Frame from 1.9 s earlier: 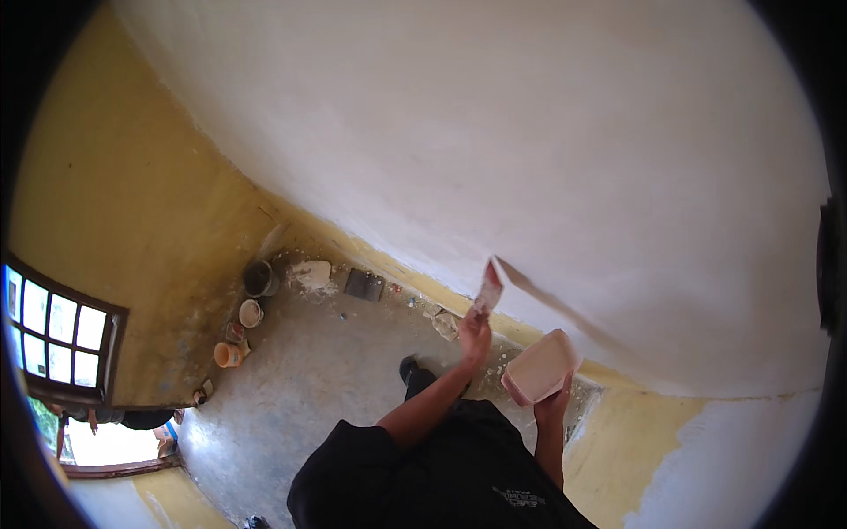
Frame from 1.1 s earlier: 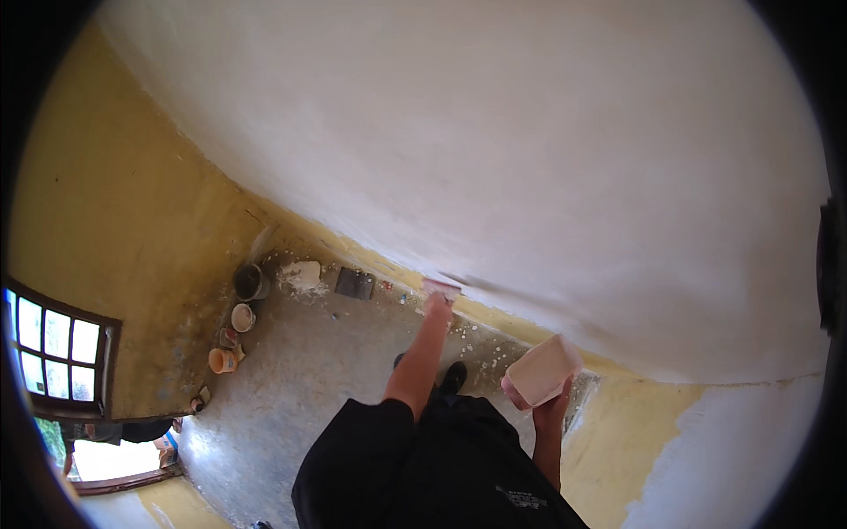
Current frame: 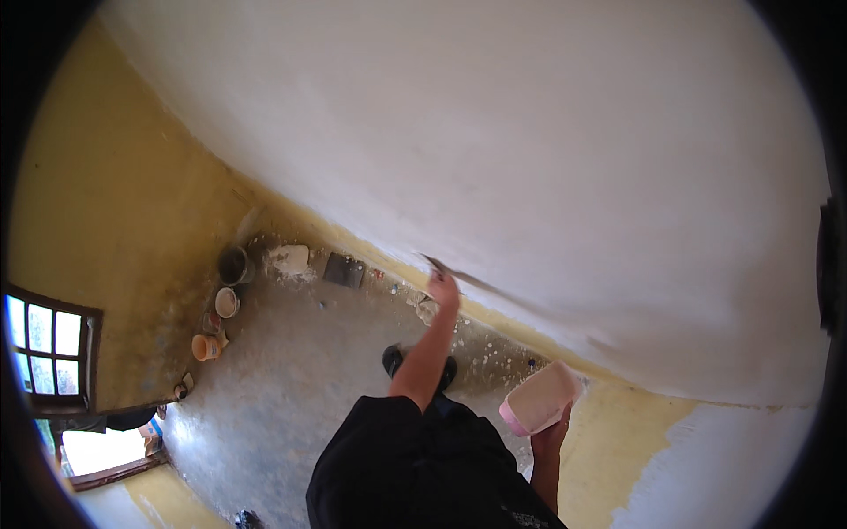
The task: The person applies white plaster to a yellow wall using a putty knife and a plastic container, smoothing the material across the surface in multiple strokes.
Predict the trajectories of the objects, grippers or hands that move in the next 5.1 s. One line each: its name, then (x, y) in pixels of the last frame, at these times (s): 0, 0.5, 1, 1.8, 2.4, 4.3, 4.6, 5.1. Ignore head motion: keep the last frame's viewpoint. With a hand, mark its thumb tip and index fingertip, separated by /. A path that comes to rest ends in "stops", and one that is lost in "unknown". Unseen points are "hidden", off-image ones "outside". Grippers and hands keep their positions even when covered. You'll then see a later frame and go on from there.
red putty knife: (437, 266) (414, 272) (402, 300) (262, 237) (250, 189) (187, 196) (209, 188) (267, 179)
pink rectangular plaster container: (540, 399) (530, 390) (459, 365) (287, 268) (270, 220) (218, 200) (234, 204) (247, 225)
left hand: (437, 275)/(438, 277) (421, 284)/(419, 284) (388, 312)/(394, 305) (260, 256)/(267, 246) (246, 205)/(251, 197) (181, 199)/(187, 196) (206, 196)/(208, 193) (265, 189)/(267, 185)
right hand: (571, 400)/(559, 384) (563, 394)/(548, 378) (488, 374)/(480, 357) (303, 270)/(305, 260) (286, 209)/(286, 208) (225, 193)/(229, 192) (241, 197)/(248, 194) (249, 217)/(263, 217)

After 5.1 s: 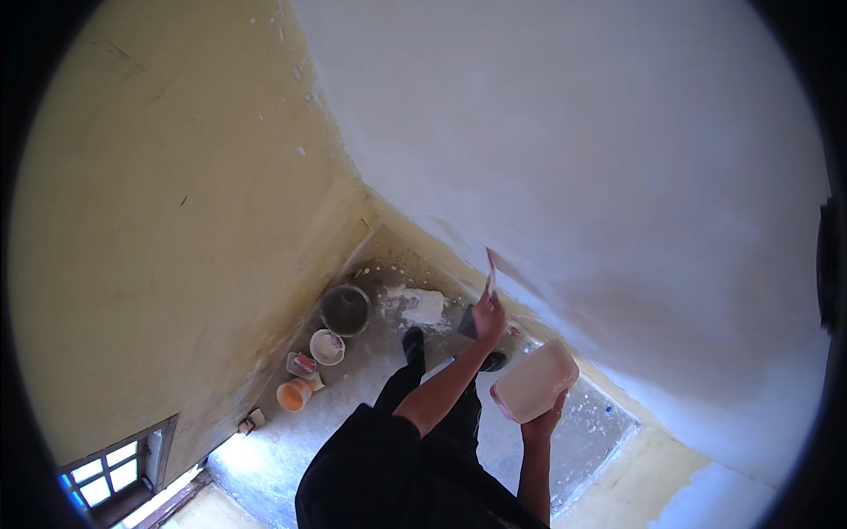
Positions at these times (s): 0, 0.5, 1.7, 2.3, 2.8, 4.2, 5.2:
red putty knife: (491, 274) (425, 235) (452, 267) (439, 233) (409, 230) (465, 268) (438, 245)
left hand: (494, 292)/(488, 279) (429, 246)/(429, 241) (444, 273)/(446, 270) (440, 241)/(439, 231) (421, 244)/(416, 235) (467, 291)/(466, 293) (441, 248)/(442, 245)

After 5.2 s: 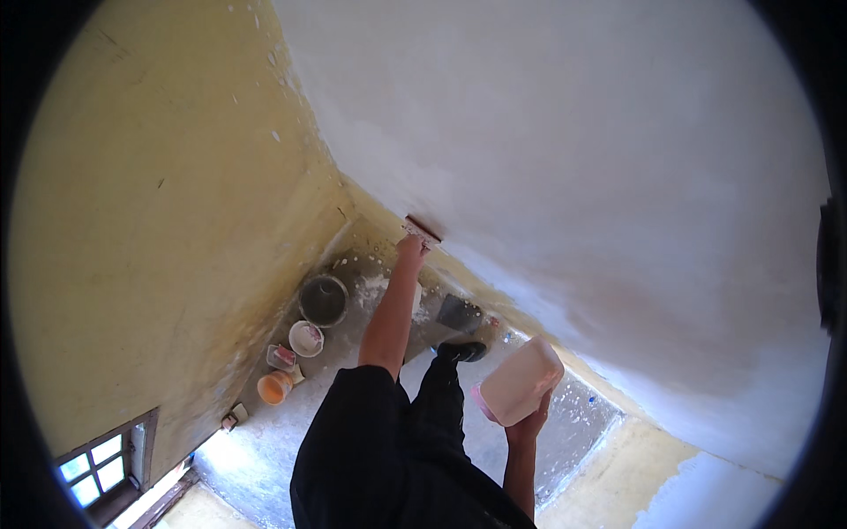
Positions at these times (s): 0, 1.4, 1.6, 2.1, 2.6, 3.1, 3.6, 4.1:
red putty knife: (421, 233) (417, 250) (421, 227) (417, 200) (478, 240) (454, 195) (444, 320) (434, 309)
pink rectangular plaster container: (520, 381) (520, 373) (524, 385) (518, 366) (499, 357) (496, 360) (450, 332) (427, 321)
left hand: (424, 236)/(425, 233) (426, 260)/(426, 257) (413, 227)/(415, 222) (412, 218)/(417, 211) (467, 262)/(464, 253) (456, 211)/(457, 212) (439, 331)/(434, 322) (434, 337)/(429, 328)
right hand: (547, 390)/(538, 373) (557, 385)/(541, 368) (556, 391)/(541, 373) (553, 374)/(539, 354) (536, 363)/(519, 342) (531, 366)/(516, 343) (487, 333)/(467, 314) (464, 327)/(442, 309)

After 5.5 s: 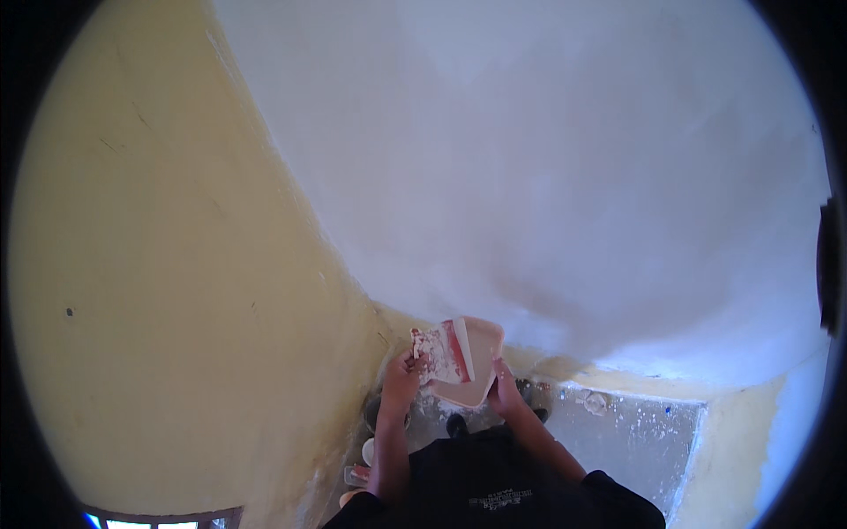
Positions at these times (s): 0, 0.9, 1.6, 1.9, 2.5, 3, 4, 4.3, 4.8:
red putty knife: (442, 352) (411, 51) (375, 60) (421, 115) (256, 156) (405, 210) (472, 356) (477, 372) (472, 373)
pink rectangular plaster container: (468, 361) (470, 362) (480, 361) (480, 359) (453, 353) (479, 355) (466, 370) stops
left hand: (425, 357)/(428, 353) (423, 104)/(426, 66) (395, 111)/(377, 80) (408, 161)/(399, 121) (279, 173)/(281, 171) (404, 232)/(402, 218) (469, 370)/(470, 358) (469, 378)/(467, 369) (467, 383)/(463, 379)
right hand: (491, 358)/(481, 354) (499, 354)/(482, 349) (508, 354)/(494, 348) (504, 352)/(490, 347) (485, 348)/(475, 344) (505, 351)/(492, 345) (488, 367)/(479, 358) stops

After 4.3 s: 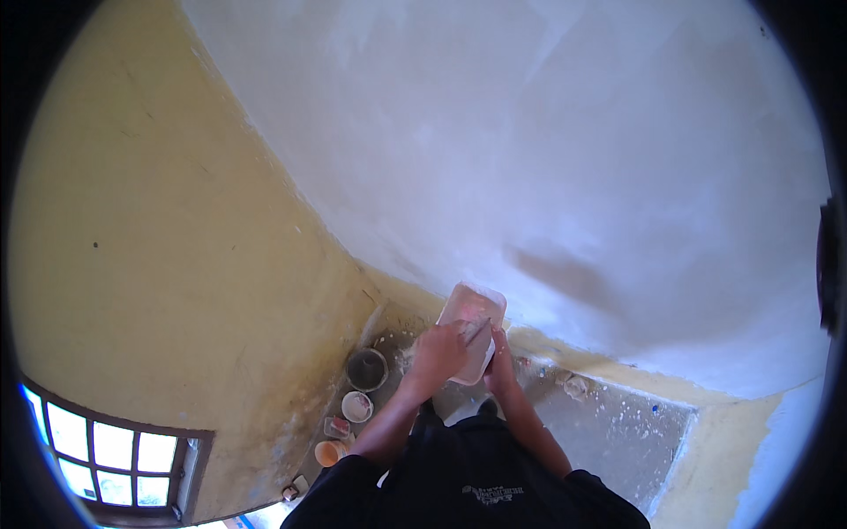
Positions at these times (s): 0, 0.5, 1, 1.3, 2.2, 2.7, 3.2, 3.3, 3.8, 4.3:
red putty knife: (472, 332) (468, 333) (461, 330) (456, 333) (337, 52) (291, 121) (411, 14) (439, 31) (397, 91) (302, 58)
pink rectangular plaster container: (468, 332) (469, 334) (469, 337) (471, 336) (482, 346) (499, 353) stops
left hand: (462, 337)/(462, 327) (460, 343)/(457, 339) (459, 341)/(455, 339) (445, 331)/(447, 328) (361, 95)/(349, 60) (305, 131)/(308, 132) (422, 65)/(409, 33) (431, 82)/(425, 50) (400, 132)/(393, 100) (321, 79)/(317, 70)
right hand: (493, 329)/(482, 322) (489, 333)/(483, 325) (492, 335)/(480, 327) (492, 335)/(480, 328) (508, 347)/(497, 336) (519, 358)/(508, 347) stops

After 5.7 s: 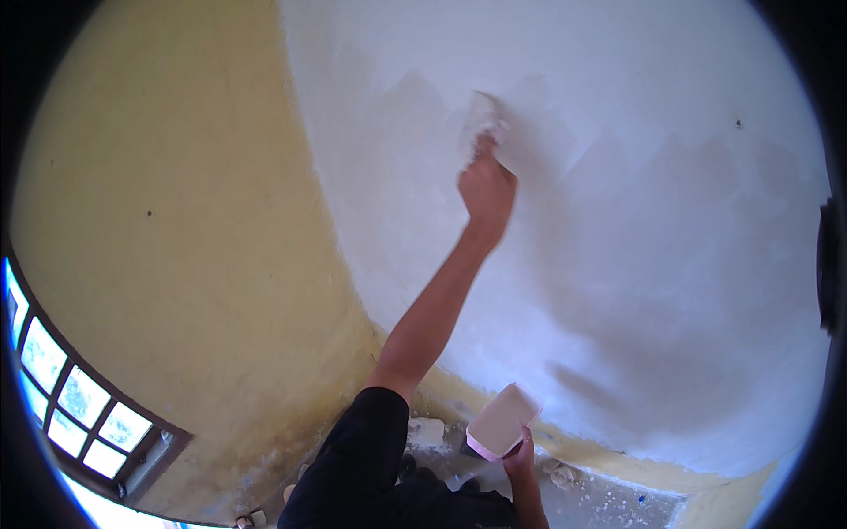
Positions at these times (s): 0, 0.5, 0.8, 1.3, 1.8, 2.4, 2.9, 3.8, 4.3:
red putty knife: (484, 123) (453, 208) (424, 245) (488, 122) (494, 329) (490, 386) (484, 401) (474, 380) (494, 407)
pink rectangular plaster container: (503, 422) (502, 426) (506, 424) (505, 424) (505, 416) (488, 409) (487, 407) (484, 407) (480, 410)
left hand: (487, 166)/(482, 140) (459, 243)/(456, 218) (429, 265)/(431, 261) (492, 154)/(484, 140) (480, 339)/(485, 337) (489, 406)/(491, 393) (474, 408)/(478, 400) (485, 399)/(474, 389) (488, 415)/(489, 404)
right hand: (517, 429)/(515, 418) (523, 426)/(512, 417) (524, 427)/(515, 419) (523, 428)/(516, 420) (526, 423)/(521, 414) (512, 411)/(504, 404) (511, 409)/(502, 403) (508, 408)/(499, 402) (504, 413)/(495, 407)

